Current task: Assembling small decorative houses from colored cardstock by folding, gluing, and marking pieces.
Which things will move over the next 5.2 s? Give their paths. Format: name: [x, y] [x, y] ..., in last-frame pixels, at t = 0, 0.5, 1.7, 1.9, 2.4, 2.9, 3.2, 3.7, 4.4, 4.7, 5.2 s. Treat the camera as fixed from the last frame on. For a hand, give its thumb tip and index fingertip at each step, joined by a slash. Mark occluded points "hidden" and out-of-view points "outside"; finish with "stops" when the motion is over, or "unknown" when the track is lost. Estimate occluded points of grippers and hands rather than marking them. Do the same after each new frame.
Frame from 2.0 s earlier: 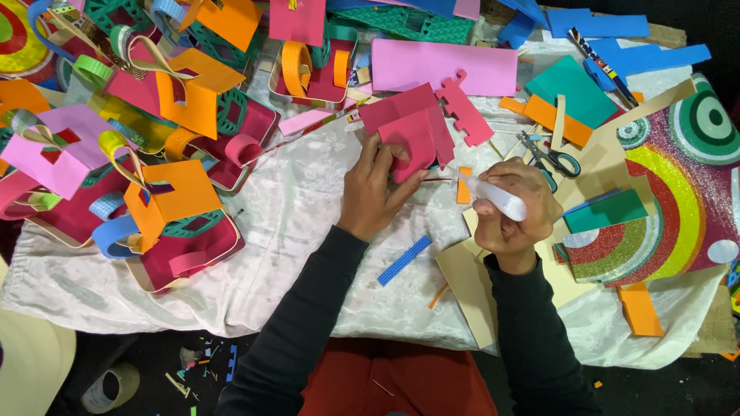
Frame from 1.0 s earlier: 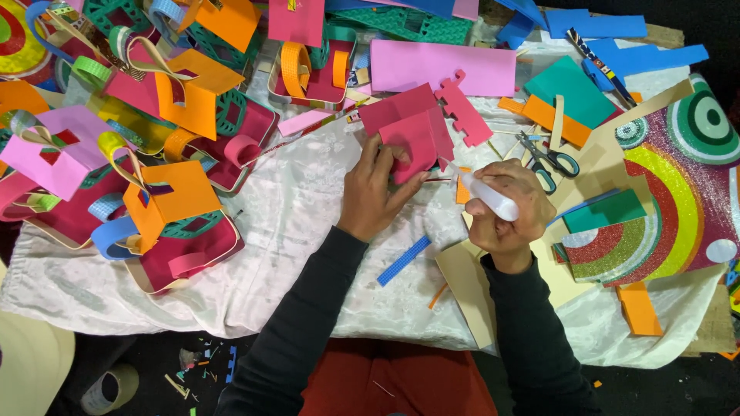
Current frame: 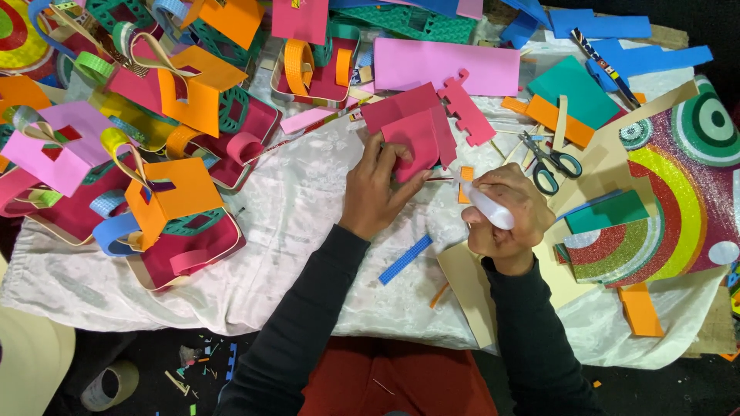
white glue bottle: [489, 206] [496, 201] [505, 155] [496, 156] hidden hidden hidden hidden hidden hidden hidden
right hand: [464, 212]/[483, 190] [472, 205]/[491, 186] [517, 141]/[533, 155] [493, 148]/[512, 151] [450, 155]/[445, 144] [441, 157]/[437, 149] [441, 157]/[437, 151] [442, 157]/[434, 153] [447, 157]/[432, 153] stops

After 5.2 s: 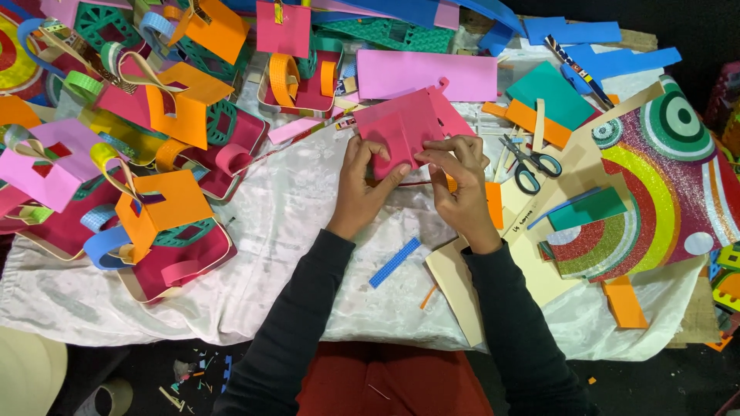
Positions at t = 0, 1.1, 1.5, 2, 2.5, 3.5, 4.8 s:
green model house with red roof and base: [402, 133] [403, 133] [406, 137] [393, 135] [385, 136] [381, 170] [400, 134]
left hand: [406, 165]/[385, 161] [384, 179]/[350, 121] [392, 174]/[340, 117] [393, 164]/[353, 119] [403, 166]/[331, 120] [347, 161]/[361, 145] [366, 147]/[324, 113]
right hand: [432, 163]/[414, 158] [434, 161]/[444, 133] [453, 159]/[458, 127] [446, 157]/[450, 138] [432, 162]/[436, 146] [425, 176]/[414, 159] [426, 159]/[440, 144]

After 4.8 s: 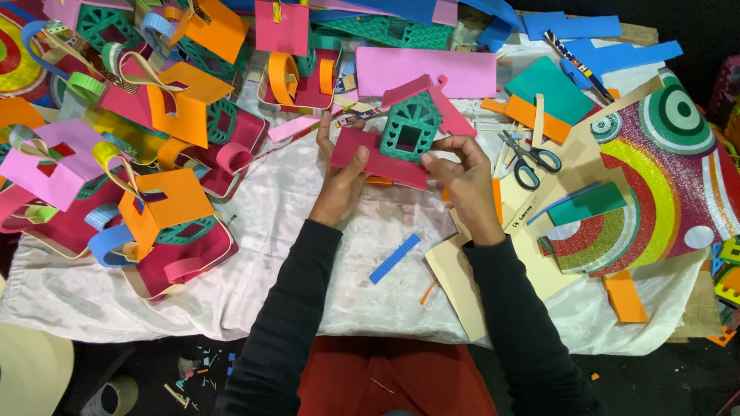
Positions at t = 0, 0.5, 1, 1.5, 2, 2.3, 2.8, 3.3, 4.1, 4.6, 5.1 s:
green model house with red roof and base: [399, 134] [407, 153] [384, 121] [393, 145] [387, 134] [386, 125] [379, 116] [378, 125] [364, 207] stops
white glue bottle: [483, 160] [483, 160] [483, 160] [487, 155] [491, 150] [512, 142] [503, 136] [503, 137] [494, 144] stops
wide pink rectangular sheet: [425, 70] [425, 70] [425, 70] [425, 70] [425, 70] [425, 70] [425, 70] [425, 70] [425, 70] [425, 70] [425, 37]
left hand: [365, 147]/[324, 114] [357, 147]/[353, 120] [343, 140]/[332, 111] [326, 135]/[336, 126] [333, 148]/[332, 122] [333, 149]/[334, 127] [338, 146]/[337, 122] [338, 151]/[333, 122] [330, 154]/[337, 157] [319, 143]/[312, 119] [317, 142]/[303, 111]
right hand: [425, 159]/[438, 143] [453, 141]/[456, 129] [510, 122]/[510, 117] [458, 149]/[468, 132] [482, 150]/[495, 142] [499, 141]/[506, 134] [483, 147]/[514, 124] [493, 146]/[513, 126] [506, 125]/[540, 111] [389, 114]/[381, 109] [364, 95]/[356, 84]

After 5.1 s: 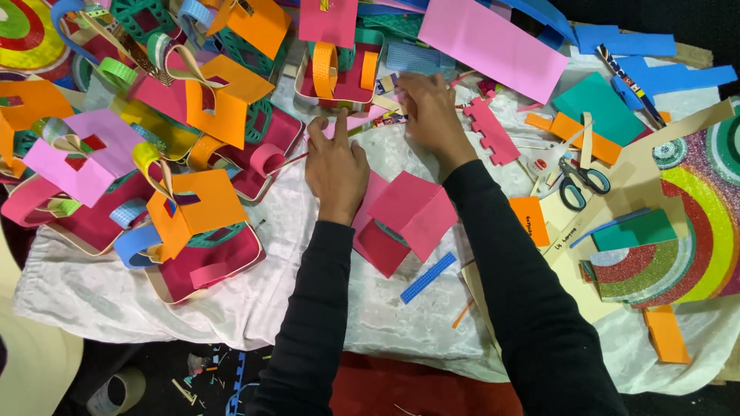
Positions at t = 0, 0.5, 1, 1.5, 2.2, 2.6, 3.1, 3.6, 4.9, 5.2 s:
wide pink rectangular sheet: [493, 46] [495, 51] [488, 72] stops
long cream strip: hidden hidden hidden hidden [436, 108] [462, 102] [444, 101] [427, 101] stops
multicolored patterned strip: [391, 118] [391, 118] [400, 124] [453, 123] [530, 120] [577, 148] [564, 146] [552, 167] [457, 139] [457, 139]
pink labeled strip: [356, 120] [356, 120] [356, 120] [356, 120] [356, 120] [356, 120] [397, 131] [396, 132] [382, 133] [382, 133]
thin red and green glitter strip: [301, 157] [301, 157] [301, 157] [301, 157] [301, 157] [301, 157] [367, 136] [366, 130] [354, 115] [359, 118]
orange labeled square: [530, 221] [530, 221] [530, 221] [530, 221] [530, 221] [530, 221] [530, 221] [530, 221] [530, 221] [535, 241]
left hand: [353, 146]/[341, 112] [356, 145]/[333, 103] [358, 146]/[339, 101] [359, 144]/[338, 103] [357, 143]/[343, 102] [356, 146]/[344, 107] [357, 139]/[355, 125] [350, 134]/[353, 122] [339, 130]/[339, 115] [338, 139]/[328, 107]
right hand: [405, 99]/[397, 86] [413, 100]/[412, 98] [399, 132]/[407, 115] [437, 121]/[442, 101] [496, 105]/[499, 101] [557, 98]/[540, 98] [539, 97]/[521, 114] [509, 139]/[499, 130] [576, 236]/[581, 228] [549, 244]/[569, 235]

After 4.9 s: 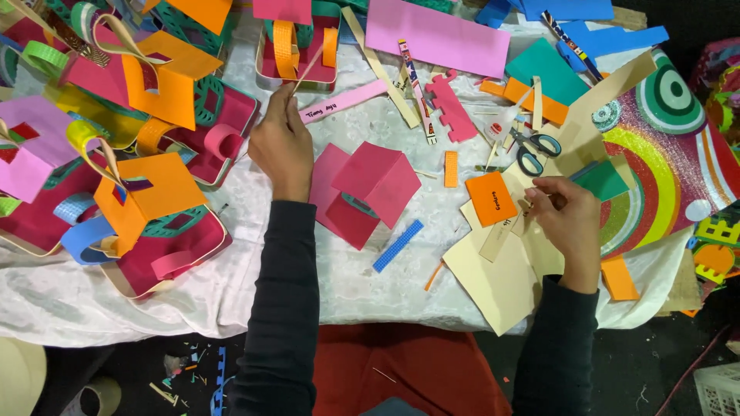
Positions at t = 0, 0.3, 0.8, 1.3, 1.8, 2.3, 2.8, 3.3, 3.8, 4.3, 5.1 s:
green model house with red roof and base: [364, 193] [364, 193] [364, 193] [364, 193] [364, 193] [367, 195] [367, 166] stops
pink labeled strip: [342, 102] [342, 102] [342, 102] [342, 102] [342, 102] [342, 102] [342, 102] [342, 102] [330, 94] [330, 98] [325, 102]
orange labeled square: [491, 199] [492, 199] [494, 195] [474, 206] [430, 135] stops
short cream strip labeled Lis: [496, 239] [496, 239] [496, 239] [496, 239] [496, 239] [496, 239] [496, 239] [496, 239] [496, 239] [503, 238] [523, 222]
large cream cardstock sheet: [499, 268] [499, 268] [499, 268] [499, 268] [499, 268] [499, 268] [485, 272] stops
left hand: [290, 103]/[288, 87] [290, 114]/[276, 79] [285, 107]/[277, 78] [306, 115]/[314, 91] [367, 140]/[379, 124] [376, 139]/[380, 148] [359, 112]/[359, 123] [307, 132]/[297, 89] [305, 118]/[299, 92] [299, 126]/[297, 93] [391, 193]/[402, 176]
right hand: [531, 194]/[534, 186] [507, 204]/[524, 194] [514, 199]/[521, 196] [495, 205]/[492, 195] [476, 168]/[483, 146] [497, 156]/[496, 154] [528, 163]/[530, 159] [529, 192]/[534, 190] [534, 221]/[546, 209] [497, 225]/[519, 216] [548, 207]/[547, 209]

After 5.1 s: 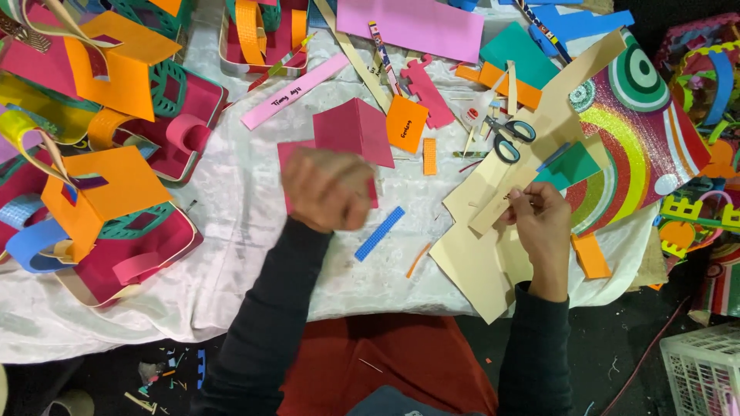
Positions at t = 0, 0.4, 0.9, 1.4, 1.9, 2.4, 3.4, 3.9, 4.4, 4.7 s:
white glue bottle: [476, 111] [476, 111] [476, 111] [476, 111] [463, 71] [447, 61] stops
black-handled scissors: [508, 134] [508, 134] [503, 135] [520, 117] [482, 72] [467, 54] [512, 156] [489, 150] [509, 156] [513, 156]
short cream strip labeled Lis: [497, 207] [452, 188] [433, 163] [437, 164] [429, 156] [426, 151] [447, 172] [446, 174] [465, 172] [478, 175]
left hand: [365, 184]/[376, 166] [439, 215]/[443, 185] [431, 186]/[429, 187] [426, 184]/[431, 183] [423, 186]/[431, 175] [424, 184]/[429, 171] [423, 191]/[433, 180] [420, 190]/[430, 183] [402, 176]/[418, 166] [409, 196]/[416, 177]
right hand: [520, 192]/[519, 194] [468, 186]/[477, 184] [505, 151]/[520, 134] [506, 118]/[523, 116] [459, 74]/[486, 70] [446, 63]/[473, 60] [488, 156]/[504, 154] [477, 151]/[482, 148] [484, 146]/[502, 151] [485, 150]/[500, 149]

